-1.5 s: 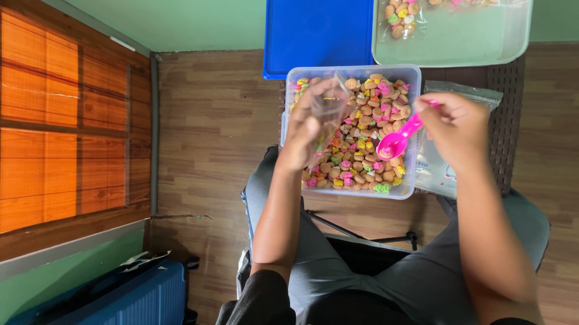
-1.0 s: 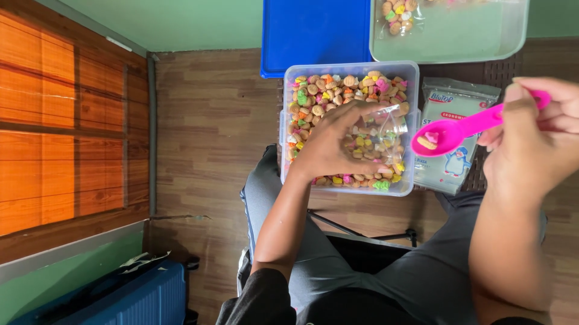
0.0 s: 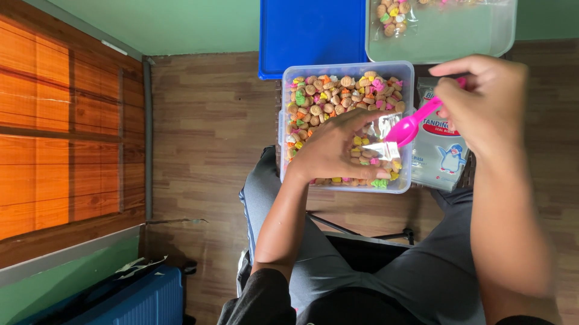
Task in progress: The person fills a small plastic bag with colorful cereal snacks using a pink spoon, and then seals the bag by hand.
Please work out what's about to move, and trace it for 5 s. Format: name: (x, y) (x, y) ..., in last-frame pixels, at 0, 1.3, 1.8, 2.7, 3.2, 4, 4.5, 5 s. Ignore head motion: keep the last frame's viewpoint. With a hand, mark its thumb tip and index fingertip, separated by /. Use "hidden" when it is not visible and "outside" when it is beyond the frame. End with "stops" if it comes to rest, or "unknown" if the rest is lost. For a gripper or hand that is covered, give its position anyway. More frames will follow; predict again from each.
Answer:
pink plastic spoon: (419, 117) (414, 103) (391, 119) (386, 168) (384, 171) (390, 172) (375, 166) (384, 153)
small clear plastic snack bag: (375, 143) (287, 122) (291, 116) (301, 116) (302, 116) (303, 116) (303, 117) (307, 119)
left hand: (383, 177)/(388, 113) (231, 108)/(310, 80) (256, 117)/(304, 73) (277, 116)/(319, 74) (276, 116)/(319, 73) (277, 115)/(321, 74) (277, 116)/(323, 75) (289, 117)/(325, 77)
right hand: (446, 91)/(435, 71) (449, 90)/(450, 83) (416, 113)/(417, 106) (393, 163)/(388, 158) (395, 169)/(386, 163) (400, 169)/(390, 162) (385, 154)/(381, 154) (402, 136)/(399, 132)

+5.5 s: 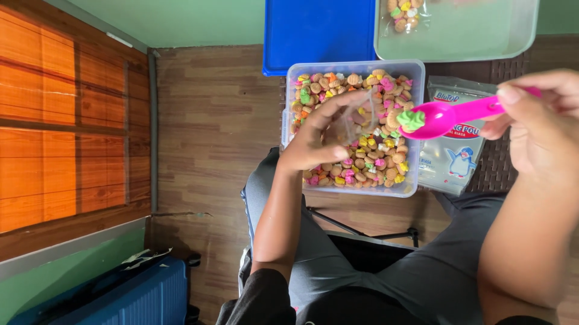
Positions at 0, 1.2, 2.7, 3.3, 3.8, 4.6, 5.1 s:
pink plastic spoon: (458, 114) (407, 110) (466, 109) (403, 121) (402, 124) (399, 121) (400, 114)
small clear plastic snack bag: (353, 122) (374, 130) (330, 125) (324, 120) (326, 120) (312, 121) (295, 118)
left hand: (348, 155)/(364, 96) (382, 149)/(374, 99) (307, 128)/(346, 77) (286, 115)/(349, 72) (293, 108)/(347, 71) (265, 116)/(327, 67) (236, 115)/(309, 68)
right hand: (517, 96)/(522, 82) (416, 97)/(412, 85) (523, 112)/(539, 104) (425, 119)/(430, 111) (423, 119)/(424, 111) (423, 114)/(425, 108) (421, 114)/(424, 105)

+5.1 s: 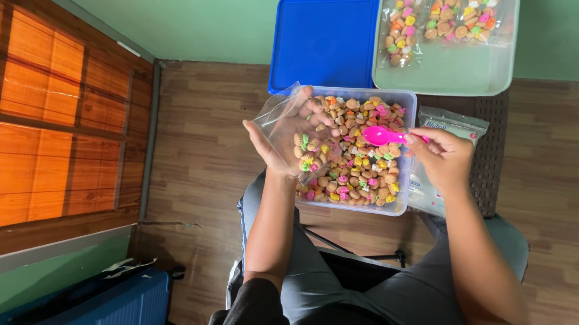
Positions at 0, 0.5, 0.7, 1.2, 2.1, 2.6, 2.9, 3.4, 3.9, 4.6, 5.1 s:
pink plastic spoon: (391, 136) (385, 142) (373, 149) (367, 153) (359, 152) (364, 159) (358, 162) (366, 158) (438, 116) (381, 113) (353, 143)
small clear plastic snack bag: (294, 134) (291, 129) (291, 129) (284, 130) (287, 128) (285, 127) (286, 126) (291, 128) (320, 142) (328, 160) (329, 162)
left hand: (239, 127)/(309, 89) (239, 131)/(304, 83) (242, 131)/(303, 84) (229, 124)/(297, 85) (238, 125)/(300, 83) (233, 122)/(297, 82) (233, 122)/(299, 82) (251, 119)/(304, 86) (310, 139)/(344, 103) (303, 137)/(367, 135) (306, 142)/(366, 143)
right hand: (410, 138)/(413, 130) (402, 144)/(404, 136) (390, 153)/(391, 143) (383, 154)/(384, 144) (374, 154)/(373, 146) (382, 160)/(377, 153) (371, 163)/(367, 156) (387, 156)/(387, 150) (486, 115)/(491, 107) (416, 101)/(416, 92) (387, 133)/(371, 133)

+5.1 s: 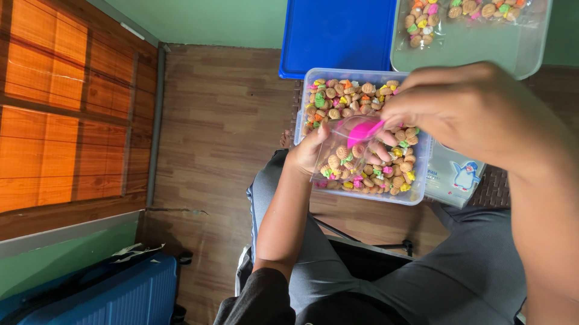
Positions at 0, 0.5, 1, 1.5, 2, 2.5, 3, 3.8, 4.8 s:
pink plastic spoon: (373, 128) (369, 146) (456, 93) (431, 136) (394, 131) (378, 128) (374, 135) (389, 130) (383, 132)
small clear plastic snack bag: (344, 149) (346, 153) (319, 133) (317, 124) (321, 123) (321, 124) (309, 121) stops
left hand: (321, 127)/(383, 130) (336, 130)/(393, 134) (272, 93)/(347, 95) (278, 91)/(341, 78) (281, 92)/(336, 72) (278, 92)/(338, 75) (262, 90)/(321, 69) (262, 90)/(322, 70) (267, 89)/(327, 71)
right hand: (409, 117)/(393, 117) (391, 124)/(387, 127) (541, 81)/(536, 66) (459, 134)/(463, 127) (412, 132)/(406, 128) (405, 134)/(395, 130) (385, 147)/(380, 144) (402, 132)/(399, 124) (393, 127)/(391, 122)

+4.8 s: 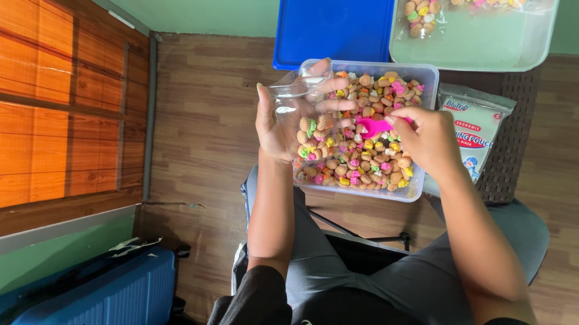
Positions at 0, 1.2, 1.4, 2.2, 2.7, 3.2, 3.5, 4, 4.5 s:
pink plastic spoon: (381, 126) (400, 94) (375, 116) (452, 102) (436, 108) (425, 112) (416, 109) (411, 106) (416, 106)
small clear plastic snack bag: (307, 115) (345, 139) (340, 146) (327, 119) (313, 120) (306, 111) (305, 108) (305, 110) (308, 115)
left hand: (260, 84)/(322, 64) (323, 113)/(384, 108) (306, 118)/(379, 117) (280, 84)/(340, 64) (250, 94)/(319, 68) (251, 93)/(324, 66) (241, 89)/(322, 65) (242, 92)/(318, 71) (255, 86)/(325, 72)
right hand: (390, 121)/(389, 116) (440, 87)/(440, 79) (423, 114)/(407, 113) (491, 109)/(490, 104) (467, 112)/(469, 107) (452, 117)/(453, 110) (438, 119)/(441, 107) (427, 123)/(432, 106) (431, 120)/(438, 104)

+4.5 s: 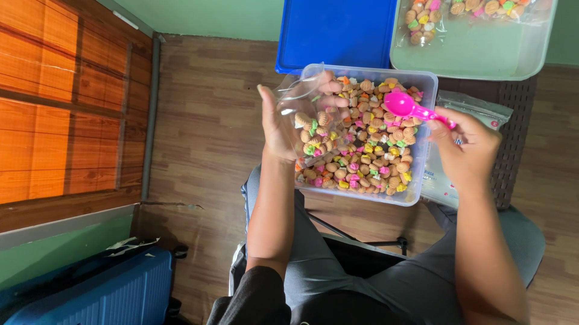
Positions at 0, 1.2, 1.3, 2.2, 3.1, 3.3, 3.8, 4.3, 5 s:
pink plastic spoon: (417, 110) (414, 146) (416, 144) (380, 150) (412, 137) (438, 127) (428, 79) (403, 105) (453, 106)
small clear plastic snack bag: (310, 117) (314, 119) (314, 117) (317, 120) (326, 122) (333, 129) (349, 145) (351, 147) (325, 129)
left hand: (257, 88)/(327, 76) (261, 93)/(332, 78) (261, 91)/(331, 76) (270, 92)/(344, 76) (286, 94)/(350, 83) (317, 111)/(366, 92) (323, 104)/(391, 122) (327, 107)/(360, 124) (265, 93)/(352, 81)
right hand: (432, 125)/(439, 109) (437, 140)/(432, 125) (441, 136)/(437, 121) (398, 143)/(392, 137) (447, 126)/(448, 114) (482, 119)/(491, 106) (482, 64)/(494, 46) (456, 83)/(455, 86) (499, 106)/(510, 98)

